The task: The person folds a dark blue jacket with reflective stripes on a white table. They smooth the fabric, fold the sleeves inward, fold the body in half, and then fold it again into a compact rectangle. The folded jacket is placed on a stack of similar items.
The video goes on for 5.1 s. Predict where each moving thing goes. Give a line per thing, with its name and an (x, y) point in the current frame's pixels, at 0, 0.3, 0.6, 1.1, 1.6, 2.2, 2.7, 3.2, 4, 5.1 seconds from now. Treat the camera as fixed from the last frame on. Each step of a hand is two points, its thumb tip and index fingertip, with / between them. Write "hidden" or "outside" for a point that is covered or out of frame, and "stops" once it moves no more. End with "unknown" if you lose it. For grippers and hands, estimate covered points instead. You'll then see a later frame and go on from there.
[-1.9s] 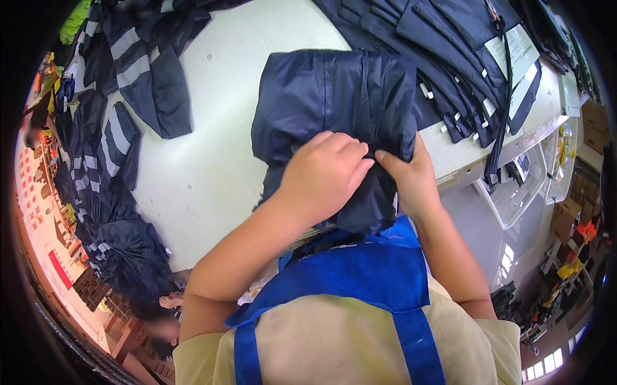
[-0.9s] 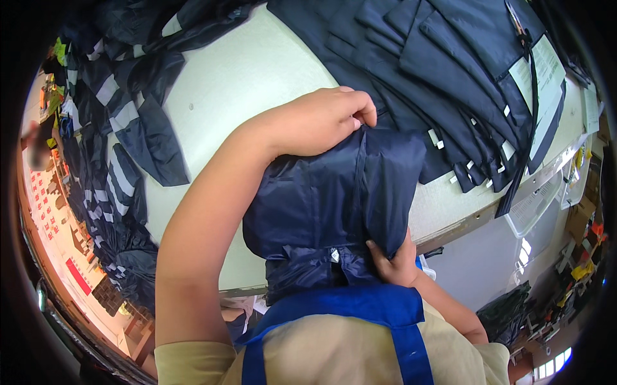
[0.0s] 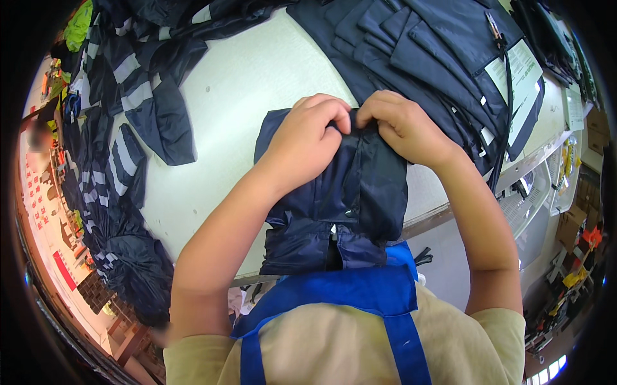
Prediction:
dark blue folded jacket: (335, 188) (338, 183) (330, 197) (322, 197) (320, 208) (319, 211) (318, 212) (320, 216) (330, 215) (329, 228)
thread snips with dark strap: (494, 27) (494, 27) (497, 25) (429, 135) (335, 216) (364, 228) (361, 222) (458, 98) (447, 95) (447, 95)
left hand: (332, 133)/(345, 130) (311, 181)/(314, 163) (302, 248)/(291, 221) (313, 262)/(316, 256) (305, 252)/(297, 262) (313, 264)/(309, 271) (317, 268)/(312, 273) (282, 225)/(278, 220) (324, 270)/(332, 262) (315, 269)/(324, 262)
right hand: (382, 125)/(370, 125) (412, 111)/(406, 109) (491, 27)/(504, 21) (441, 144)/(426, 137) (339, 223)/(341, 216) (359, 237)/(364, 220) (358, 234)/(363, 220) (452, 114)/(465, 99) (403, 229)/(401, 219) (384, 294)/(381, 290)

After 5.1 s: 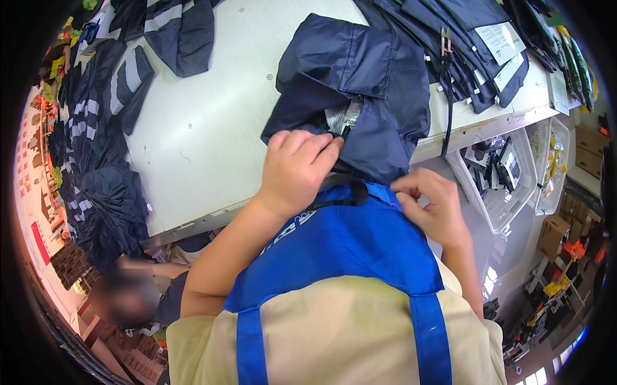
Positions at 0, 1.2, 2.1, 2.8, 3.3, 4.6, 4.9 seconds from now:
dark blue folded jacket: (352, 96) (342, 121) (353, 114) (421, 101) (439, 102) (370, 105) (364, 132)
dark blue packaging pouch: hidden hidden hidden (370, 14) (321, 51) (242, 67) (292, 39)
left hand: (326, 161)/(339, 143) (293, 112)/(283, 107) (351, 144)/(347, 139) (369, 37)/(366, 40) (293, 85)/(292, 82) (313, 115)/(314, 105) (296, 129)/(262, 96)
right hand: (406, 187)/(404, 175) (382, 108)/(390, 108) (361, 172)/(389, 100) (410, 135)/(442, 104) (426, 131)/(453, 103) (363, 117)/(375, 64) (345, 112)/(350, 72)

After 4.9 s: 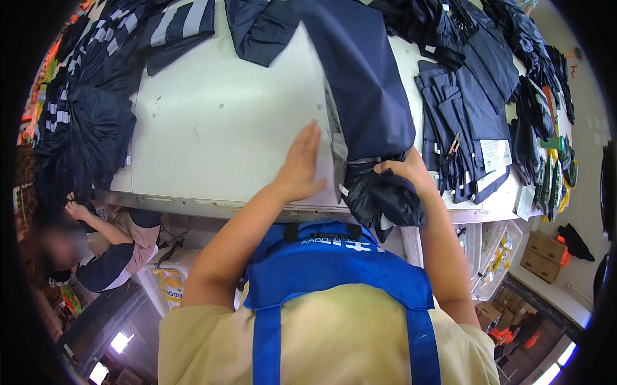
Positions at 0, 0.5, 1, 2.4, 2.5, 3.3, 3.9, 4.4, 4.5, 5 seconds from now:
dark blue folded jacket: (381, 188) (417, 152) (360, 167) (350, 160) (349, 158) (335, 147) (322, 136) (331, 159) (339, 152) (349, 160)
dark blue packaging pouch: (364, 91) (406, 86) (360, 122) (338, 111) (337, 111) (334, 154) (350, 146) (360, 171) (358, 171) (367, 173)
left hand: (328, 162)/(323, 122) (335, 167)/(353, 133) (316, 176)/(320, 165) (338, 155)/(317, 127) (335, 153)/(316, 126) (308, 212)/(295, 178) (305, 130)/(293, 120) (341, 163)/(341, 155) (349, 166)/(349, 156) (346, 166)/(345, 170)
right hand: (379, 168)/(387, 138) (402, 136)/(402, 124) (381, 142)/(382, 127) (341, 124)/(342, 103) (339, 122)/(340, 102) (368, 198)/(372, 193) (379, 156)/(381, 139) (344, 150)/(344, 113) (350, 151)/(349, 111) (362, 149)/(356, 118)

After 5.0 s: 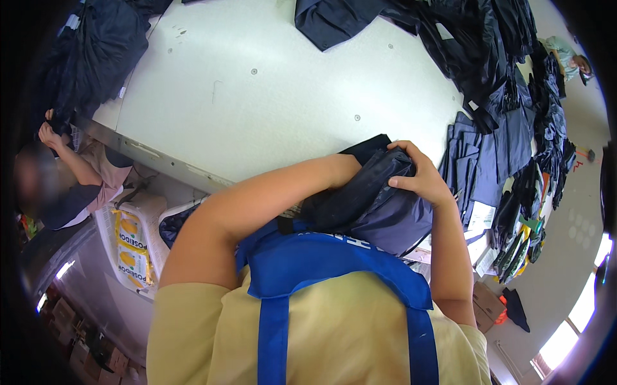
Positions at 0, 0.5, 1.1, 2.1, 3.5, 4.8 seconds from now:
dark blue folded jacket: (366, 183) (352, 183) (336, 186) hidden hidden hidden
dark blue packaging pouch: (378, 202) (367, 192) (360, 184) (372, 169) (378, 166) (352, 168)
left hand: (358, 185)/(354, 186) (343, 154)/(341, 143) (326, 159)/(329, 149) (333, 171)/(331, 163) (338, 168)/(338, 167) (342, 150)/(313, 123)
right hand: (389, 184)/(391, 148) (383, 163)/(390, 148) (371, 144)/(389, 132) (330, 190)/(337, 163) (328, 205)/(328, 201) (343, 209)/(386, 179)

